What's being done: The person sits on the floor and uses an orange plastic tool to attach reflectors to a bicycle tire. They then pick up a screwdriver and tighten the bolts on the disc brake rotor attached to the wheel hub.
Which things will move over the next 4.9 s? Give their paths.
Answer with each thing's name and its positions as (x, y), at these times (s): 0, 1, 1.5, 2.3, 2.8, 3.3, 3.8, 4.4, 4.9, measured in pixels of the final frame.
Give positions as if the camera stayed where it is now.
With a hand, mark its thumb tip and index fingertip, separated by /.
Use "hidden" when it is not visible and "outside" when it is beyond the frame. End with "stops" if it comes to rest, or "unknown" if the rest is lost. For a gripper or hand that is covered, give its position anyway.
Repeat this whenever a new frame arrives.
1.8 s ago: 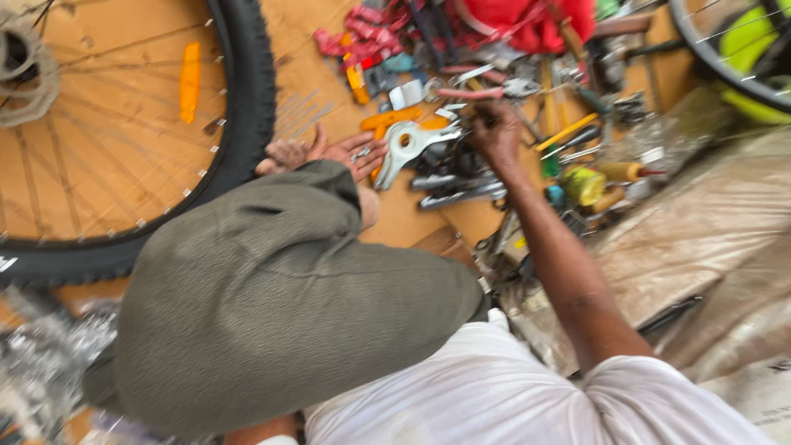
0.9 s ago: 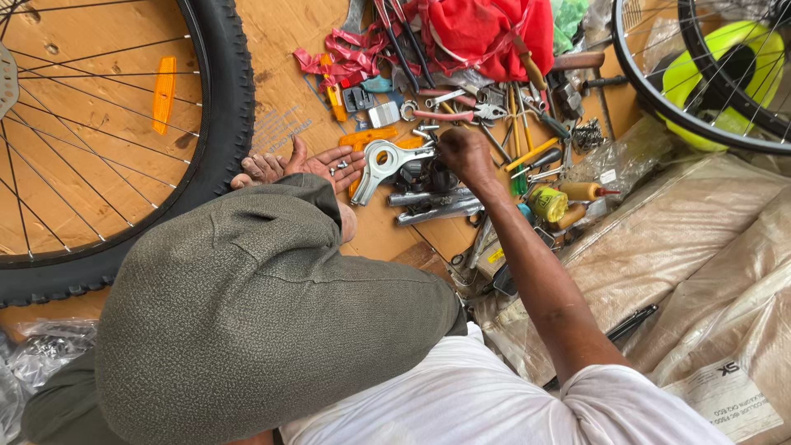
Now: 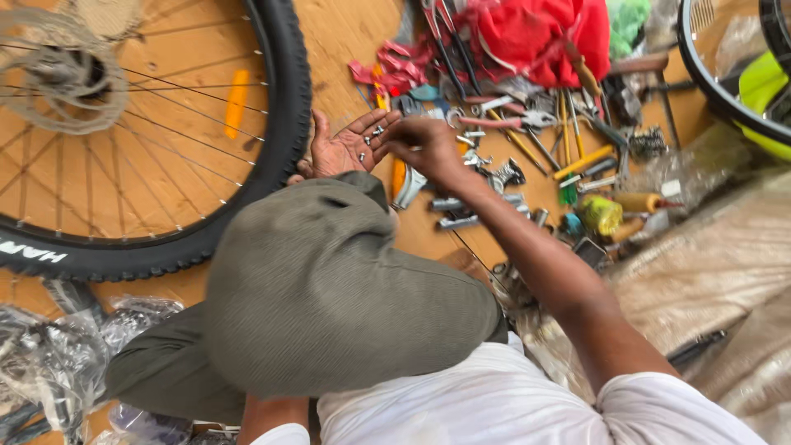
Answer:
small silver bolts: (370, 140) (294, 135) (219, 154) (207, 132) hidden hidden hidden hidden hidden
silver disc brake rotor: (59, 70) (59, 70) (59, 70) (59, 70) (69, 68) (80, 66) stops
left hand: (306, 103)/(376, 111) (240, 115)/(294, 101) (161, 149)/(205, 118) (179, 117)/(192, 105) (127, 98)/(144, 105) (153, 93)/(168, 101) (148, 95)/(168, 105) (148, 99)/(168, 105) (136, 105)/(153, 99)
right hand: (391, 148)/(390, 139) (478, 119)/(473, 107) (236, 131)/(217, 127) (171, 94)/(153, 95) (156, 43)/(160, 40) (137, 43)/(135, 35) (120, 57)/(111, 48) (114, 61)/(114, 52) (123, 62)/(121, 53)

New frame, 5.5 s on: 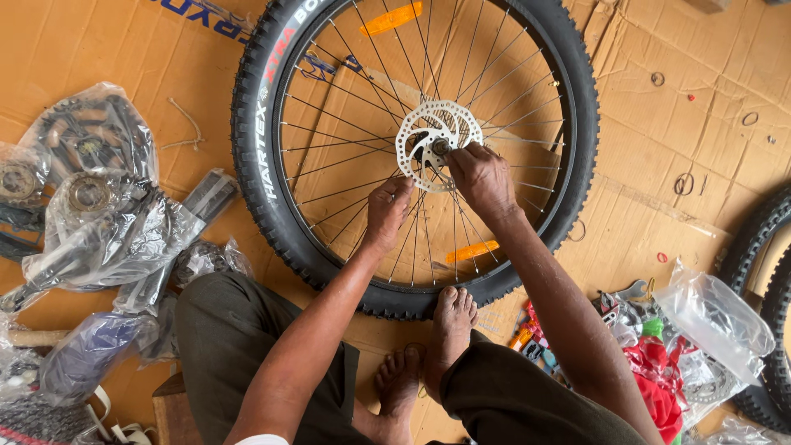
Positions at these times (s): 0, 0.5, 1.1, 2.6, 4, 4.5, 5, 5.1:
left hand: (409, 182)/(413, 188) (410, 180)/(417, 181) (405, 177)/(411, 178) (372, 173)/(409, 183) (411, 178)/(412, 182) stops
right hand: (448, 157)/(454, 159) (450, 159)/(450, 157) (445, 157)/(446, 154) (405, 212)/(396, 200) (452, 142)/(453, 136) stops

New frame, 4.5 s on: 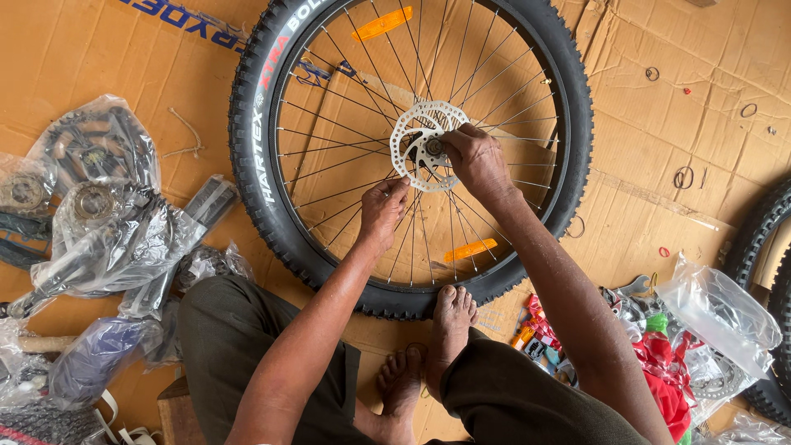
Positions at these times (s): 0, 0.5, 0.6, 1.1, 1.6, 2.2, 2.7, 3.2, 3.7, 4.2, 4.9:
left hand: (407, 182)/(408, 188) (407, 182)/(409, 189) (407, 181)/(408, 189) (403, 184)/(405, 192) (369, 172)/(408, 184) (395, 181)/(397, 182) (405, 184)/(408, 185) (406, 184)/(409, 186) (406, 183)/(408, 186) (406, 182)/(408, 186) (363, 161)/(408, 168)
right hand: (444, 146)/(444, 140) (444, 144)/(447, 139) (445, 144)/(445, 138) (447, 144)/(447, 136) (404, 201)/(398, 187) (457, 129)/(453, 124) (443, 140)/(440, 134) (440, 137)/(441, 135) (440, 138)/(436, 134) (441, 136)/(439, 134) (401, 201)/(396, 193)

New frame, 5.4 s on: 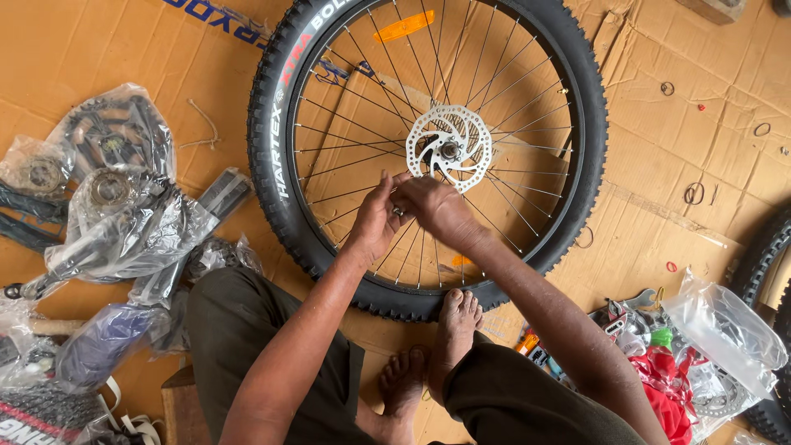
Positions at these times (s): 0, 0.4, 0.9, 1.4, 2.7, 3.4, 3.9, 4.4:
left hand: (384, 175)/(410, 178) (415, 173)/(418, 174) (418, 172)/(421, 173) (419, 171)/(421, 173) (371, 161)/(415, 163) (414, 172)/(416, 171) stops
right hand: (404, 200)/(402, 193) (457, 136)/(454, 127) (449, 139)/(451, 138) (447, 134)/(458, 143) (397, 203)/(396, 194) (451, 151)/(447, 144) (441, 154)/(443, 148) (444, 154)/(447, 148)

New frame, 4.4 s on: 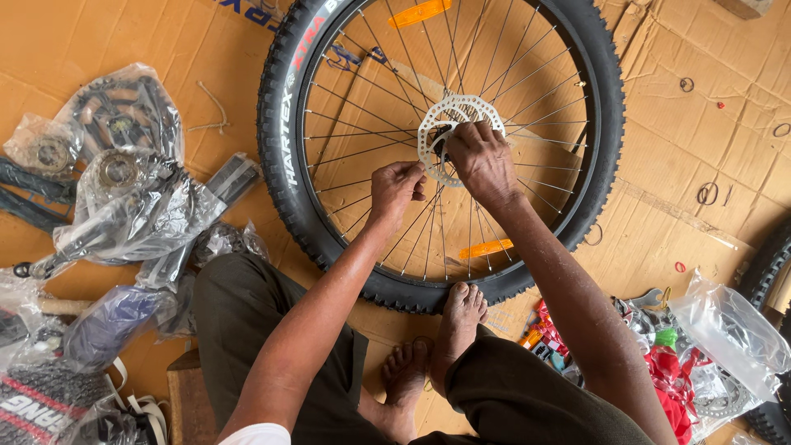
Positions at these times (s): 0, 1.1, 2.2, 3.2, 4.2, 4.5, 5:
left hand: (421, 166)/(424, 168) (415, 167)/(419, 170) (380, 175)/(408, 175) (387, 192)/(396, 187) outside outside (361, 241)/(353, 223)
right hand: (449, 151)/(452, 144) (447, 147)/(451, 142) (455, 170)/(450, 161) (457, 157)/(463, 157) (455, 158)/(461, 155) (467, 155)/(471, 146) (600, 298)/(603, 295)

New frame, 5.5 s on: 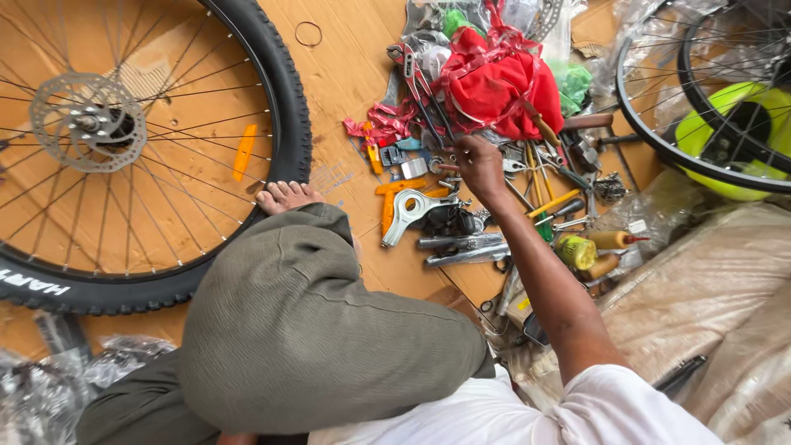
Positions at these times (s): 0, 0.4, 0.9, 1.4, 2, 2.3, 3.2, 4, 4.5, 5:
teal T-handle screwdriver: (409, 143) (341, 115) (183, 50) outside outside outside outside outside outside outside
left hand: (315, 303)/(302, 300) (341, 308)/(322, 319) (192, 195)/(179, 190) (48, 55)/(33, 49) (56, 57)/(53, 58) (50, 57)/(46, 56) (66, 64)/(69, 67) (74, 64)/(74, 72) stops
right hand: (455, 149)/(452, 150) (411, 135)/(411, 126) (204, 43)/(192, 20) outside outside outside outside (23, 48)/(28, 12) (8, 81)/outside (7, 41)/outside

